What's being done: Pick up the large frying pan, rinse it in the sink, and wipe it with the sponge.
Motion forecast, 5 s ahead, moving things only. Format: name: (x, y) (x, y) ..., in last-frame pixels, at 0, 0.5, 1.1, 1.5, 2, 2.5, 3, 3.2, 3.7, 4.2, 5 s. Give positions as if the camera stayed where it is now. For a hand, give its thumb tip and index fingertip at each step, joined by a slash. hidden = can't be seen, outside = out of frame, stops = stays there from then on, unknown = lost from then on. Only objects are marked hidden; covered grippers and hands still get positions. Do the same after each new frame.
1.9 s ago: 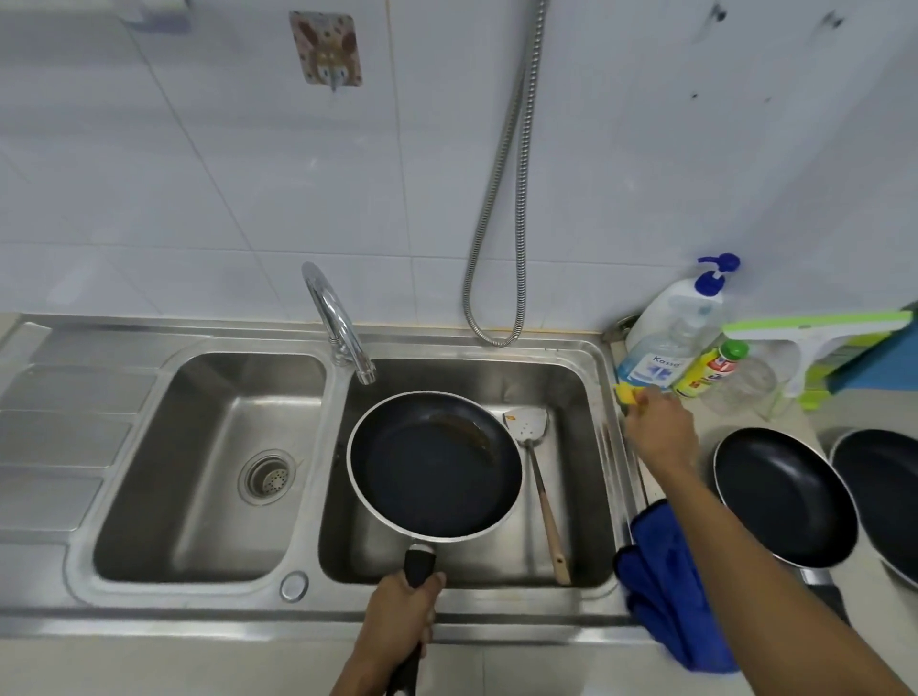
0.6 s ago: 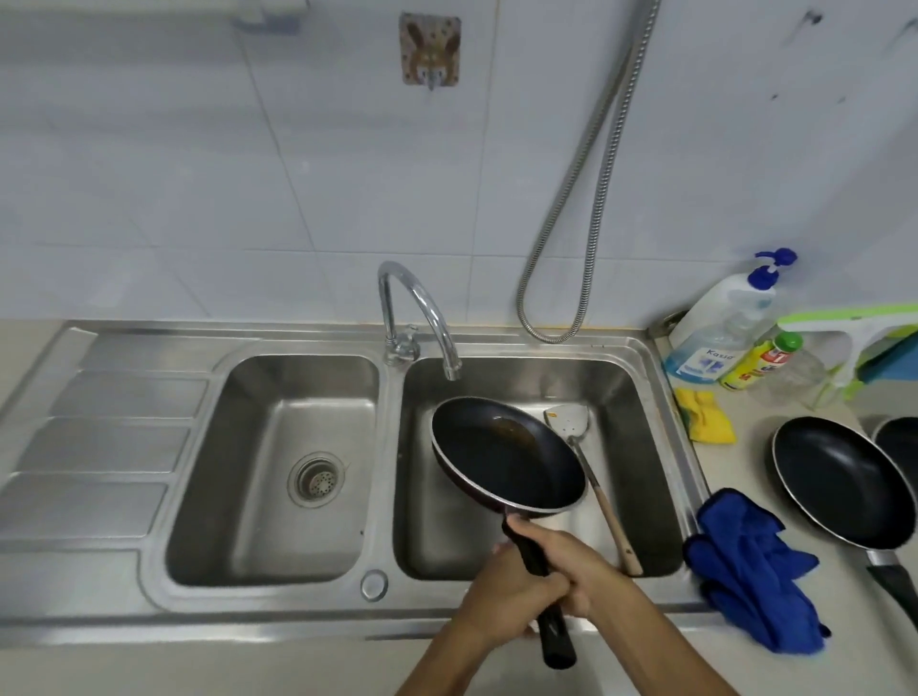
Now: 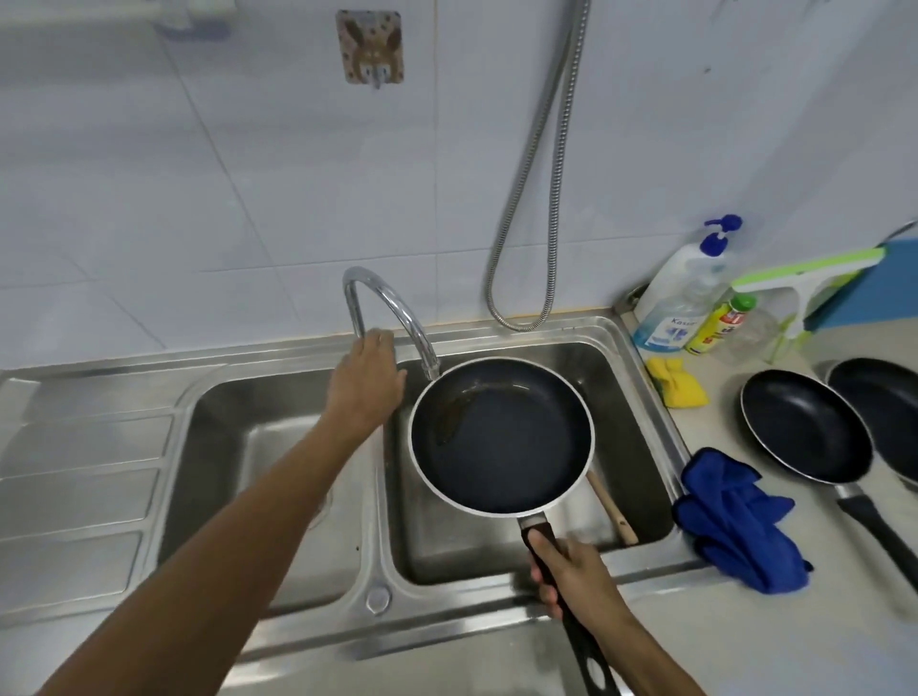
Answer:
large black frying pan: (501, 436) (497, 431) (484, 428) (465, 431) (474, 436) (490, 436) (501, 434) (506, 440) (484, 439) (483, 433) (517, 451)
left hand: (403, 372)/(389, 343) (404, 371)/(389, 345) (389, 406)/(379, 368) (459, 463)/(428, 423) (541, 480)/(529, 456) (479, 498)/(450, 512) (541, 525)/(511, 522) (464, 503)/(440, 500) (553, 516)/(520, 528) (529, 510)/(492, 509) (449, 484)/(444, 488)
right hand: (529, 534)/(535, 569) (532, 535)/(542, 568) (519, 527)/(531, 562) (505, 535)/(513, 566) (514, 543)/(515, 573) (526, 543)/(529, 576) (538, 531)/(554, 572) (552, 540)/(567, 578) (530, 533)/(539, 576) (525, 535)/(518, 567) (551, 538)/(567, 574)

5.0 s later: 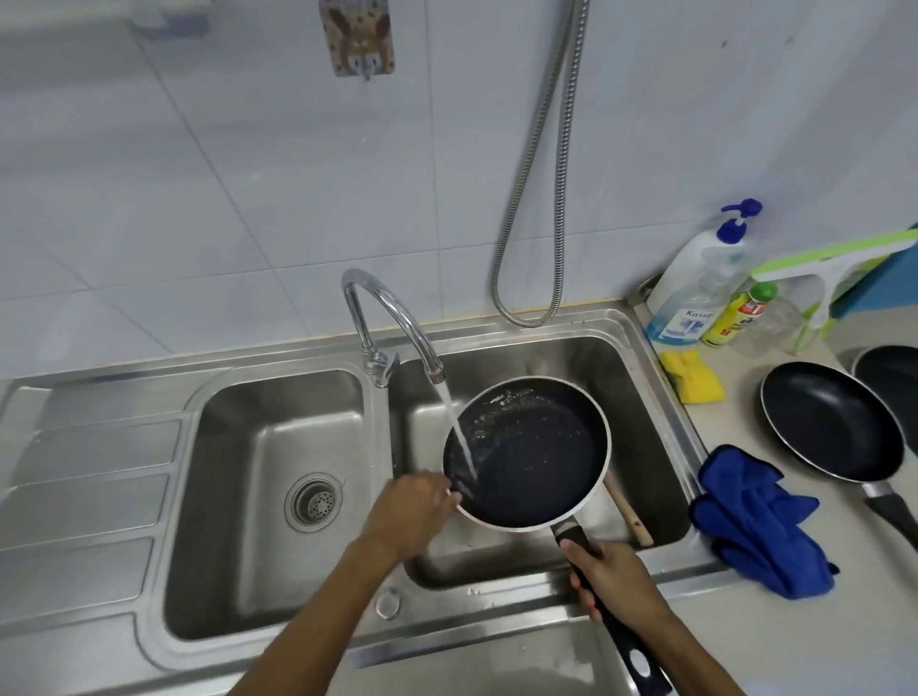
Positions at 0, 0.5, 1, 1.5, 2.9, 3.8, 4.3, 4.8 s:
large black frying pan: (526, 453) (533, 446) (544, 420) (543, 404) (542, 410) (502, 450) (513, 431) (524, 456)
blue cloth: (760, 522) (760, 522) (760, 522) (760, 522) (760, 522) (760, 522) (747, 506) (690, 461)
left hand: (457, 490)/(452, 493) (396, 441)/(398, 451) (357, 394)/(358, 400) (383, 381)/(348, 345) (414, 398)/(395, 417) (566, 533)/(568, 563) (582, 530)/(566, 549) (561, 564)/(541, 595)
right hand: (563, 544)/(579, 582) (575, 545)/(591, 562) (592, 529)/(610, 536) (597, 519)/(615, 522) (594, 524)/(613, 529) (560, 550)/(530, 579) (728, 539)/(744, 485) (694, 453)/(689, 419)

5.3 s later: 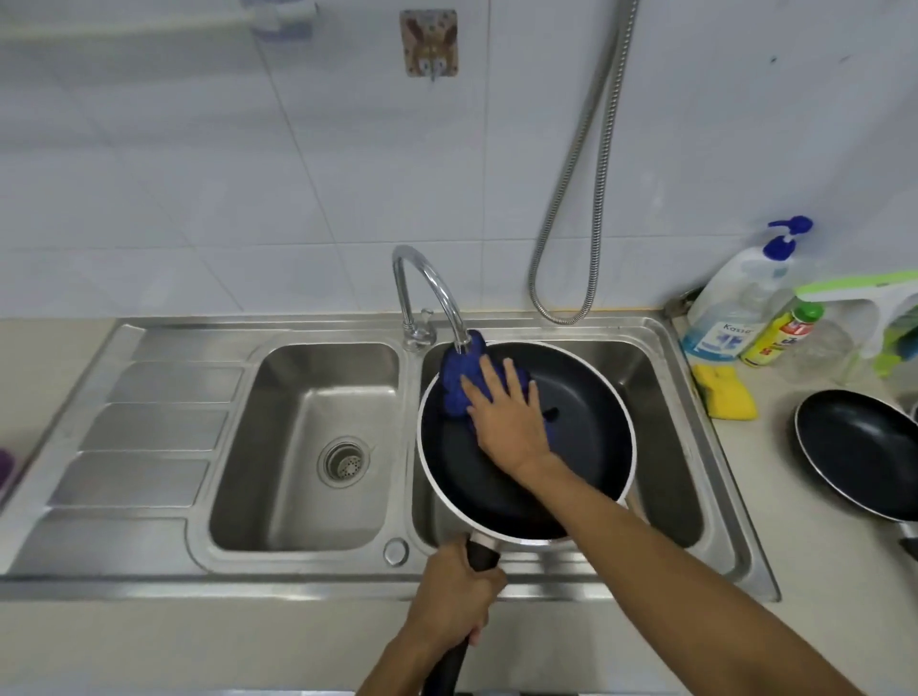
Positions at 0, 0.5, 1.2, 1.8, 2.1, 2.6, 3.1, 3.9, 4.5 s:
large black frying pan: (526, 442) (521, 432) (538, 431) (561, 435) (564, 430) (516, 428) (525, 417) (583, 413) (544, 409)
blue cloth: (475, 377) (479, 458) (478, 441) (588, 369) (455, 391) (534, 375) (455, 435) (493, 378) (658, 371)
left hand: (494, 577)/(485, 570) (475, 550)/(472, 528) (504, 533)/(510, 526) (520, 549)/(516, 530) (519, 554)/(523, 534) (490, 556)/(481, 540) (493, 540)/(497, 530) (568, 545)/(562, 526) (552, 532)/(542, 519)
right hand: (475, 417)/(468, 384) (481, 477)/(470, 451) (485, 443)/(485, 429) (601, 389)/(607, 377) (463, 411)/(461, 390) (545, 393)/(540, 372) (453, 431)/(449, 419) (506, 390)/(498, 376) (659, 356)/(654, 344)

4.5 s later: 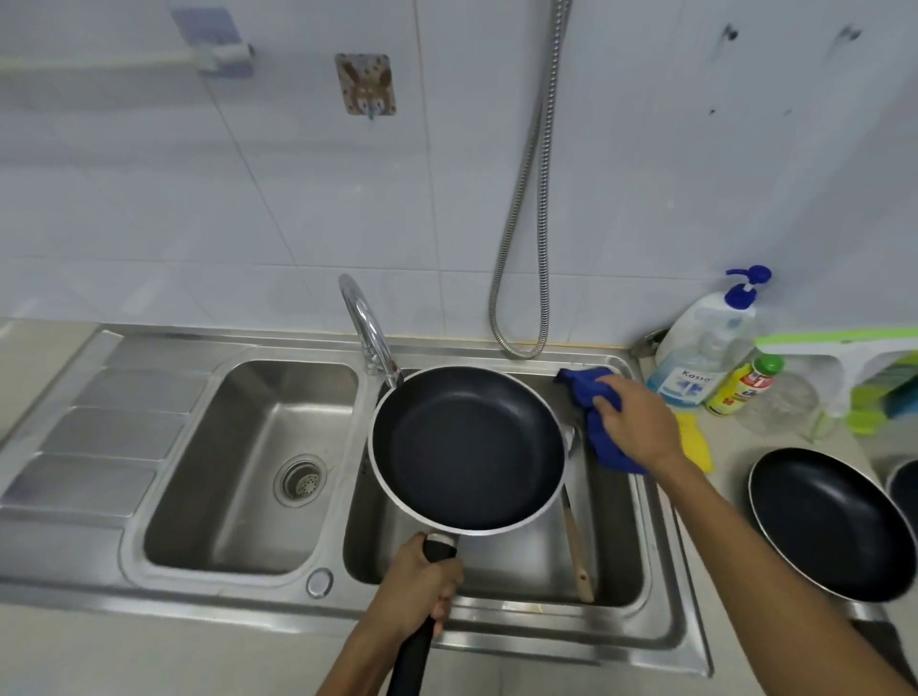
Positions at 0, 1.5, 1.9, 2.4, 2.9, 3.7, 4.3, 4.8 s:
large black frying pan: (468, 449) (519, 463) (729, 509) outside outside outside outside outside
blue cloth: (602, 416) (717, 573) stops
left hand: (457, 580)/(449, 566) (571, 647)/(567, 657) outside outside outside outside outside outside
right hand: (601, 401)/(598, 388) outside outside outside outside outside outside outside

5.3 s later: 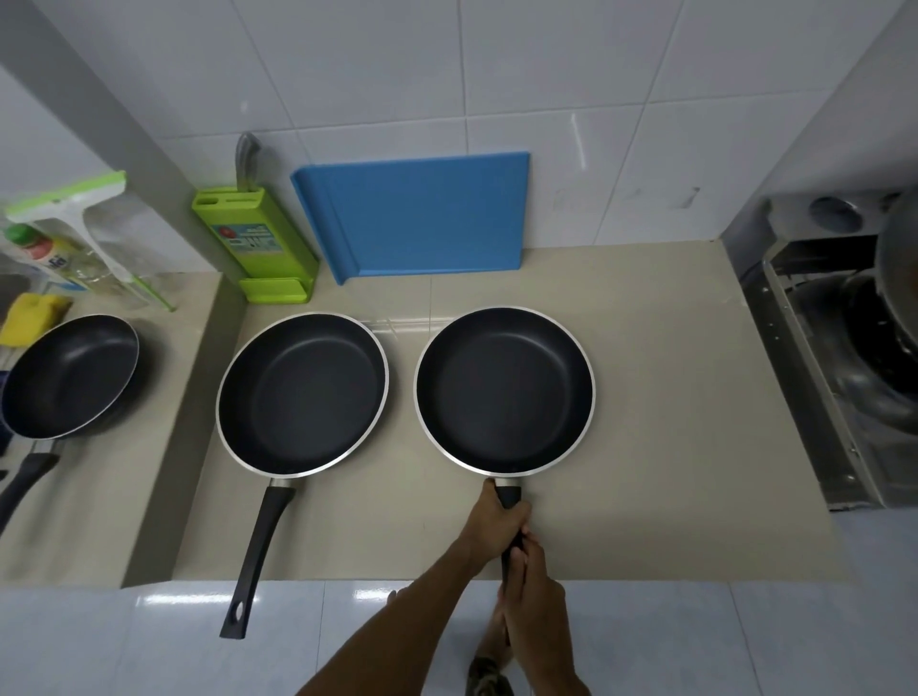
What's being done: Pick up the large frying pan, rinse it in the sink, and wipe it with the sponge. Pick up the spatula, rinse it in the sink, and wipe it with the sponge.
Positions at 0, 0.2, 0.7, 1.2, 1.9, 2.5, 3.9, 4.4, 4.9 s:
large black frying pan: (505, 390) (504, 391) (516, 366) stops
left hand: (527, 508)/(517, 497) (535, 499)/(512, 493) (451, 503)/(430, 470) (37, 566)/(56, 495) outside outside outside outside outside
right hand: (517, 553)/(516, 536) (514, 553)/(511, 545) (474, 524)/(481, 504) (137, 570)/(160, 510) outside outside outside outside outside

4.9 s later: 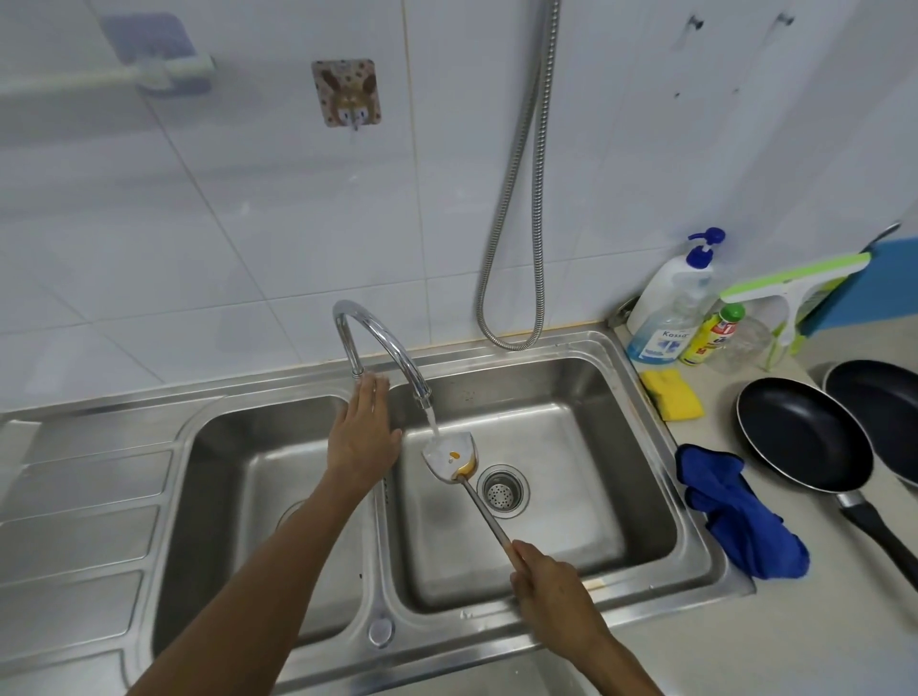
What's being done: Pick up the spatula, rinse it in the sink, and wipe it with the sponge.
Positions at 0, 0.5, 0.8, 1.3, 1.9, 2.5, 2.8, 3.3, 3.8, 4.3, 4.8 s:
metal spatula with wooden handle: (485, 514) (494, 519) (509, 512) (510, 492) (554, 508) (541, 507) (523, 517) (491, 506) (509, 503) (482, 502) (517, 482)
yellow sponge: (671, 395) (671, 395) (671, 395) (671, 395) (658, 384) (516, 410) (495, 418) (480, 400) (509, 389) (507, 410) (503, 395)
left hand: (400, 432)/(380, 378) (415, 416)/(381, 366) (409, 414)/(381, 370) (535, 491)/(543, 523) (555, 483)/(572, 497) (549, 481)/(563, 487) (531, 503)/(543, 510) (496, 489)/(512, 488) (530, 482)/(546, 478) (498, 464)/(520, 457) (515, 442)/(523, 465)
right hand: (519, 566)/(508, 545) (529, 578)/(518, 576) (544, 571)/(531, 566) (551, 533)/(529, 529) (656, 394)/(662, 373) (524, 409)/(518, 400) (507, 418)/(499, 412) (493, 410)/(483, 399) (514, 391)/(510, 392) (508, 406)/(508, 404) (514, 396)/(513, 391)

